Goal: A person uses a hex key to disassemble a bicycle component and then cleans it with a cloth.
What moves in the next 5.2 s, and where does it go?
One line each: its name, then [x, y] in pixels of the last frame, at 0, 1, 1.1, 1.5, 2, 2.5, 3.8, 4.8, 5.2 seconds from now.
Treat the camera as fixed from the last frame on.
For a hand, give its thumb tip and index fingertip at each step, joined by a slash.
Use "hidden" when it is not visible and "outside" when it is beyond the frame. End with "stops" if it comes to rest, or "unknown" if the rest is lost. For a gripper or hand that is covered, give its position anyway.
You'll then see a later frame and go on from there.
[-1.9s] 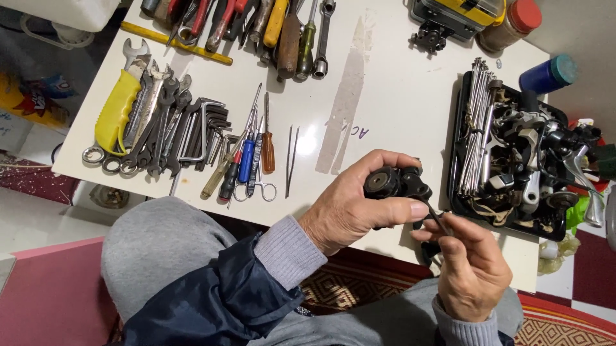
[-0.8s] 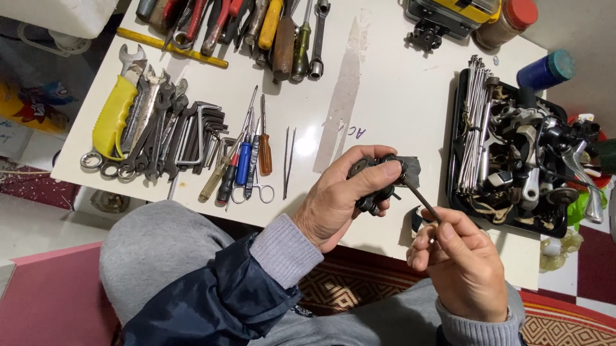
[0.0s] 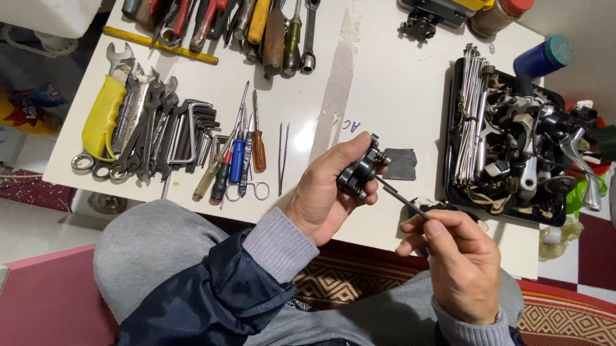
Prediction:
long dark hex key: [408, 204] [385, 219] [386, 217] [386, 214] [401, 210] [437, 186] [446, 193] [428, 183] [426, 185]
left hand: [360, 140]/[375, 150] [360, 140]/[373, 148] [361, 139]/[376, 146] [359, 140]/[373, 147] [371, 158]/[373, 136] [367, 169]/[375, 126] [376, 173]/[379, 133] [378, 185]/[381, 131] [378, 184]/[378, 132]
right hand: [435, 227]/[424, 216] [397, 245]/[402, 231] [400, 242]/[404, 228] [402, 237]/[406, 225] [418, 231]/[413, 222] [441, 210]/[427, 212] [463, 219]/[443, 205] [432, 205]/[422, 206] [428, 206]/[420, 208]

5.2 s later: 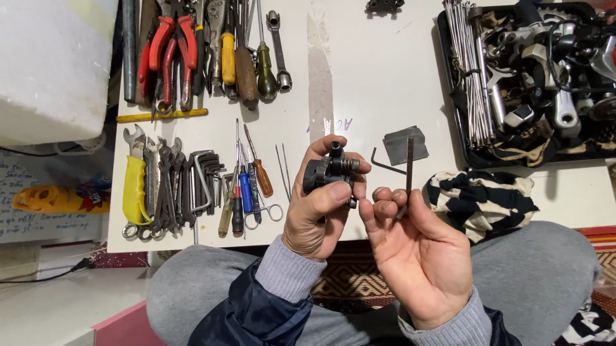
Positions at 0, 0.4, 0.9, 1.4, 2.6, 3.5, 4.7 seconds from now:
long dark hex key: [409, 173] [412, 172] [426, 165] [407, 171] [413, 168] [429, 169] [426, 184]
left hand: [343, 191]/[339, 137] [346, 194]/[335, 139] [340, 189]/[327, 139] [337, 187]/[326, 139] [347, 198]/[322, 139] [345, 192]/[326, 133] [347, 178]/[342, 140]
right hand: [421, 194]/[407, 200] [421, 195]/[406, 195] [433, 186]/[417, 188] [415, 192]/[403, 197] [419, 188]/[409, 191] [438, 187]/[421, 193] [448, 206]/[430, 200]

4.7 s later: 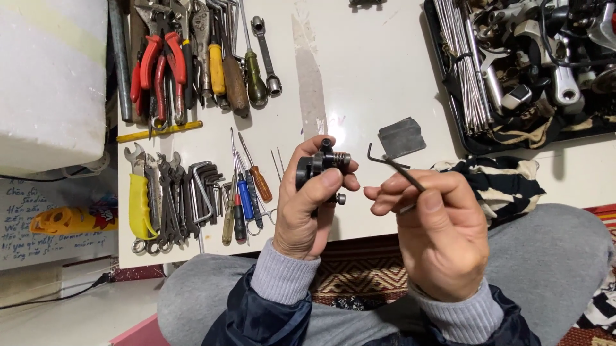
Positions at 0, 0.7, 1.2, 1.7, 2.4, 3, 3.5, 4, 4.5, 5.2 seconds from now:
black bicycle brake caliper: [321, 170] [314, 174] [309, 175] [306, 176] [307, 176] [310, 176] [309, 175] [310, 174] [312, 176] [315, 179]
long dark hex key: [408, 177] [394, 166] [390, 165] [390, 168] [385, 168] [388, 167] [399, 163] [407, 165] [399, 161] [371, 187]
left hand: [333, 177]/[330, 139] [321, 186]/[320, 137] [308, 186]/[310, 140] [303, 184]/[309, 141] [303, 183]/[310, 140] [306, 184]/[312, 140] [305, 180]/[314, 140] [306, 179]/[319, 138] [302, 177]/[323, 142] [301, 176]/[327, 145]
right hand: [432, 197]/[414, 192] [407, 183]/[394, 193] [400, 185]/[387, 190] [400, 186]/[387, 192] [394, 187]/[384, 191] [397, 186]/[384, 190] [407, 182]/[393, 189] [417, 180]/[398, 190] [412, 183]/[409, 174] [378, 190]/[384, 191]

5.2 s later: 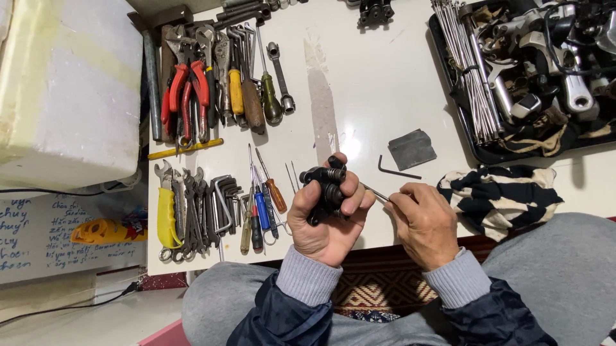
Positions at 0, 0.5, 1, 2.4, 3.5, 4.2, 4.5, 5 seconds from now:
black bicycle brake caliper: [325, 187] [339, 181] [354, 175] [355, 180] [363, 184] [373, 190] [363, 182] [374, 179]
black and cream cloth: [501, 198] [501, 198] [501, 198] [370, 228] [406, 245] [433, 208] [422, 234] [406, 205]
left hand: [311, 185]/[336, 156] [306, 166]/[344, 151] [325, 166]/[346, 152] [368, 171]/[348, 172] [351, 162]/[358, 163] [410, 208]/[368, 151] [391, 189]/[363, 154] [404, 193]/[377, 159]
right hand: [387, 199]/[393, 200] [387, 202]/[393, 198] [411, 202]/[419, 188] [387, 198]/[382, 198] [419, 196]/[417, 189] [413, 178]/[416, 170] [413, 198]/[416, 198] [406, 190]/[403, 183]

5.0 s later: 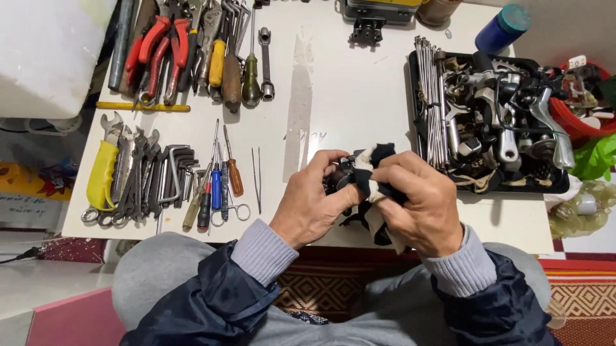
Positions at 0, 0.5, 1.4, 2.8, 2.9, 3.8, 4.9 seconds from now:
black bicycle brake caliper: [343, 175] [341, 178] [341, 173] [340, 175] [333, 171] stops
black and cream cloth: [377, 189] [374, 191] [372, 198] [363, 189] [360, 193] [357, 196] [355, 201]
left hand: [368, 189]/[347, 159] [367, 189]/[348, 159] [348, 168]/[347, 150] [357, 170]/[349, 158] [343, 160]/[335, 153] [334, 154]/[327, 149] [340, 158]/[333, 145]
right hand: [370, 187]/[369, 180] [373, 186]/[365, 178] [371, 184]/[364, 163] [366, 167]/[361, 167] [359, 192]/[357, 191] [349, 179]/[358, 141] [357, 175]/[352, 170]

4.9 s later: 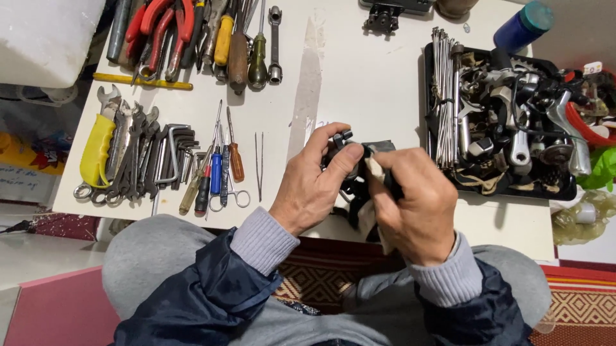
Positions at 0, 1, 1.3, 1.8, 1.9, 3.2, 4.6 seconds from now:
black bicycle brake caliper: [345, 157] [333, 154] [331, 154] [339, 159] [342, 162] [339, 171] [336, 168]
black and cream cloth: [372, 192] [352, 196] [344, 200] [356, 204] [359, 203] [346, 202] [357, 210]
left hand: [359, 146]/[349, 131] [342, 140]/[319, 143] [341, 140]/[316, 144] [321, 131]/[345, 149] [328, 138]/[341, 148] [330, 142]/[339, 154] [327, 140]/[334, 156]
right hand: [374, 165]/[370, 159] [351, 174]/[354, 173] [341, 187]/[343, 188] [349, 188]/[355, 187] [355, 185]/[359, 185] [348, 186]/[347, 182] [359, 186]/[361, 190]

